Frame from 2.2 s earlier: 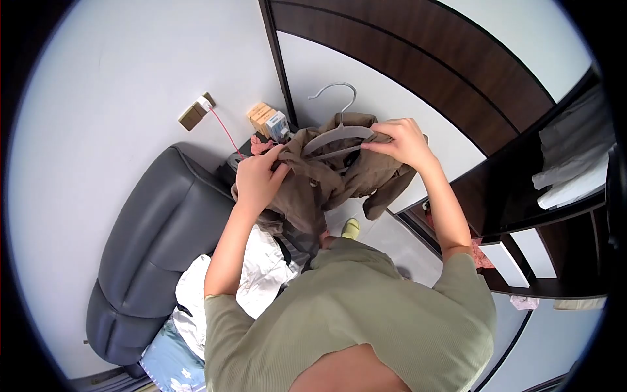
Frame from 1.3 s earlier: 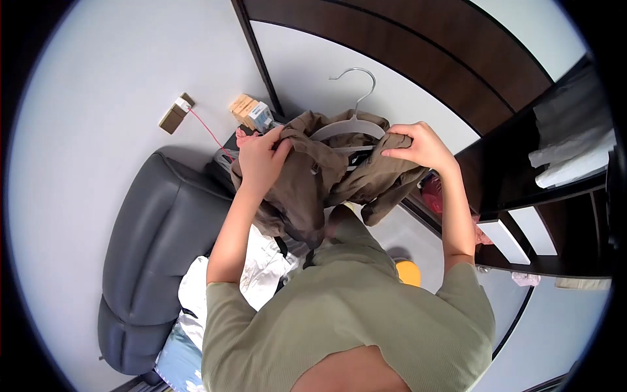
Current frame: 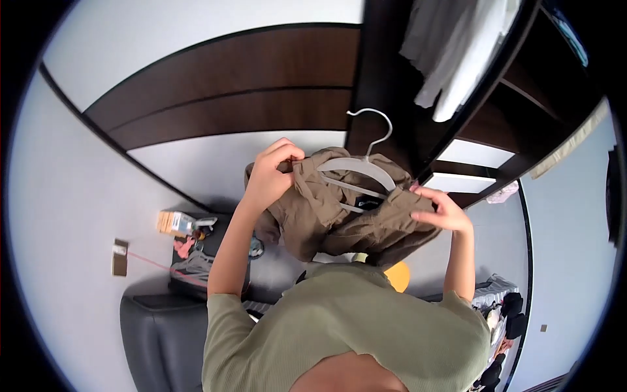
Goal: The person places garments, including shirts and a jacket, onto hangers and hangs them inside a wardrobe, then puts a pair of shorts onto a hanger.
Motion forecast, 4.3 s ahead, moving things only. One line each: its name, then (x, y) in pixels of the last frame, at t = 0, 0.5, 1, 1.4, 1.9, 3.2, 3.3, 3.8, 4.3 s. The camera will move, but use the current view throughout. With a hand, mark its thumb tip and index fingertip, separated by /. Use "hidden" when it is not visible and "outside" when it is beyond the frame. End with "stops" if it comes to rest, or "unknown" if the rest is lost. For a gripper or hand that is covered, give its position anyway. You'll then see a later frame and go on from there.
brown jacket: (338, 216) (417, 196) (425, 150) (421, 100) (413, 38) (441, 17) (441, 20) (443, 33) (441, 63)
gray hanger: (361, 171) (474, 126) (467, 55) outside outside hidden hidden hidden hidden
left hand: (303, 171)/(300, 159) (432, 113)/(433, 99) (439, 82)/(440, 53) (451, 23)/(433, 1) (493, 25)/outside unknown
right hand: (412, 218)/(411, 195) (512, 207)/(491, 170) (499, 141)/(479, 105) (479, 38)/(465, 21) outside unknown

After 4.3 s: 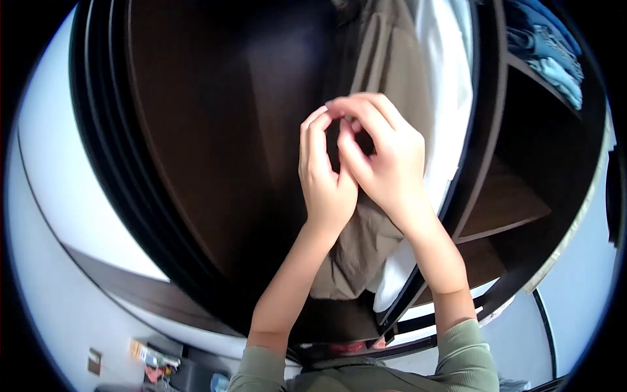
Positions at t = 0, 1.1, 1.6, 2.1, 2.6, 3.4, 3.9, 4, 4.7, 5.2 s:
gray hanger: hidden hidden hidden hidden (152, 387) (165, 388) (151, 383) (149, 382) (142, 388) outside
left hand: (345, 139)/(334, 113) (142, 384)/(141, 379) outside outside outside outside outside outside outside outside
right hand: (345, 126)/(339, 109) (153, 385)/(142, 382) outside (157, 390)/(156, 390) (168, 388)/(168, 389) outside (162, 387)/(165, 391) (161, 386)/(164, 391) (149, 379)/(152, 384) outside

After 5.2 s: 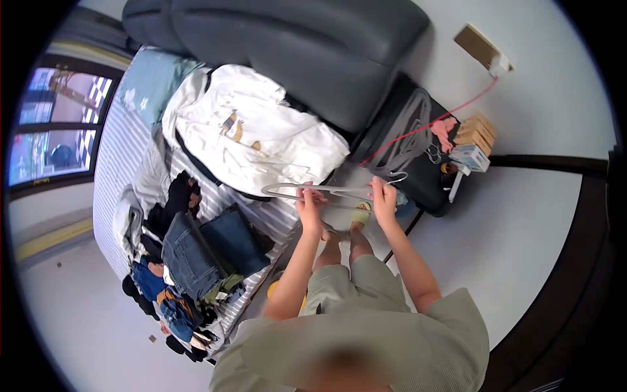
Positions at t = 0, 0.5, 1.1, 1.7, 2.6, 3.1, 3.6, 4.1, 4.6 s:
gray hanger: (343, 193) (270, 189) (282, 140) (272, 191) (253, 152) (272, 172) (262, 216) (260, 298) (357, 351)
white printed T-shirt: (250, 132) (250, 132) (250, 132) (237, 139) (251, 159) (250, 153) (251, 171) (260, 218) (326, 304)
left hand: (308, 187)/(311, 183) (235, 211)/(235, 207) (239, 178)/(230, 181) (238, 151)/(243, 151) (249, 197)/(243, 192) (234, 144)/(231, 135) (259, 171)/(263, 160) (188, 197)/(181, 193) (244, 285)/(251, 286)
right hand: (374, 178)/(368, 190) (292, 157)/(286, 152) (286, 113)/(286, 107) (274, 158)/(276, 163) (247, 132)/(249, 133) (274, 143)/(278, 142) (271, 191)/(283, 185) (289, 293)/(301, 288) (412, 367)/(409, 371)

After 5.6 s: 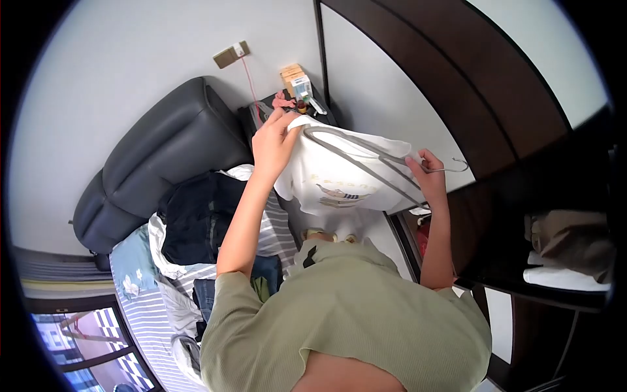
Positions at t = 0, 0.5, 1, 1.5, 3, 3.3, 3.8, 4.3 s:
gray hanger: (377, 165) (391, 184) (386, 188) (380, 193) (312, 208) (311, 233) (295, 200) (295, 168)
white printed T-shirt: (343, 176) (364, 186) (323, 168) (342, 189) (262, 225) (268, 230) (274, 212) (281, 211)
left hand: (299, 125)/(297, 118) (320, 119)/(320, 112) (324, 126)/(323, 118) (363, 150)/(364, 139) (273, 193)/(261, 184) (274, 213)/(266, 201) (253, 193)/(241, 185) (242, 178)/(233, 176)
right hand: (406, 160)/(412, 164) (422, 188)/(420, 184) (418, 190)/(410, 185) (393, 185)/(386, 184) (355, 197)/(346, 198) (302, 211)/(298, 202) (353, 202)/(345, 180) (386, 195)/(371, 162)

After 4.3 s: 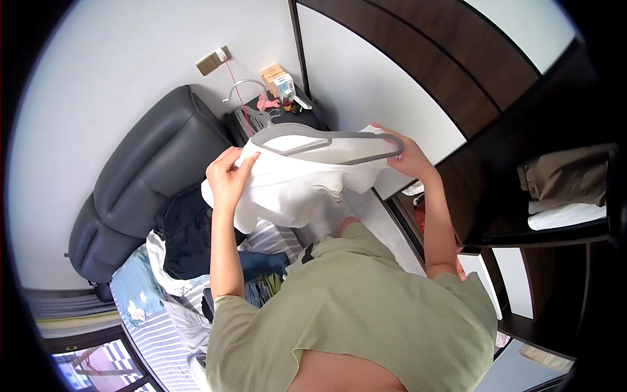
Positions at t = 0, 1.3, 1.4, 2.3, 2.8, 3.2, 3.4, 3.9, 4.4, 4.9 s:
gray hanger: (309, 140) (376, 133) (381, 136) (401, 127) (438, 119) (437, 133) (425, 138) (428, 144) (409, 158) (396, 148)
white printed T-shirt: (299, 184) (356, 159) (359, 164) (383, 158) (392, 143) (370, 124) (353, 118) (368, 142) (375, 163) (364, 150)
left hand: (258, 155)/(247, 155) (337, 149)/(326, 152) (350, 156)/(341, 156) (371, 132)/(359, 129) (342, 119)/(324, 86) (295, 79)/(309, 67) (291, 59)/(304, 52) (354, 88)/(359, 80) (375, 98)/(375, 91) (373, 87)/(373, 85)
right hand: (393, 158)/(375, 128) (402, 138)/(396, 115) (401, 135)/(391, 112) (424, 131)/(425, 127) (454, 130)/(461, 134) (449, 140)/(462, 150) (440, 145)/(452, 155) (436, 154)/(449, 173) (419, 180)/(434, 199) (402, 171)/(413, 190)

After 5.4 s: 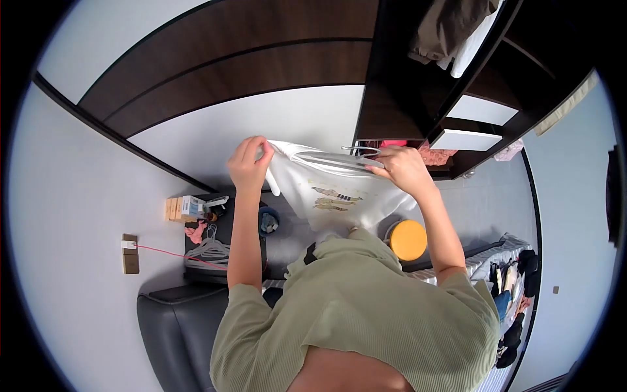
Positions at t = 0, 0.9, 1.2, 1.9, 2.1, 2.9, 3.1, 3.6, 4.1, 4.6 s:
gray hanger: (343, 162) (311, 132) (320, 135) (408, 110) (430, 97) (483, 37) (478, 13) outside outside hidden
white printed T-shirt: (331, 194) (341, 182) (351, 184) (401, 162) (424, 152) (486, 97) (484, 67) (457, 13) outside outside
left hand: (263, 143)/(262, 142) (266, 164)/(255, 168) (270, 161)/(254, 167) (357, 112)/(346, 107) (382, 95)/(373, 88) (467, 71)/(468, 54) (488, 78)/(491, 60) (483, 59)/(467, 11) outside unknown
right hand: (368, 169)/(385, 164) (436, 120)/(434, 131) (473, 130)/(462, 139) (471, 139)/(470, 144) (489, 143)/(485, 147) (525, 110)/(513, 94) (512, 80)/(499, 63) (477, 19)/(470, 6) outside unknown

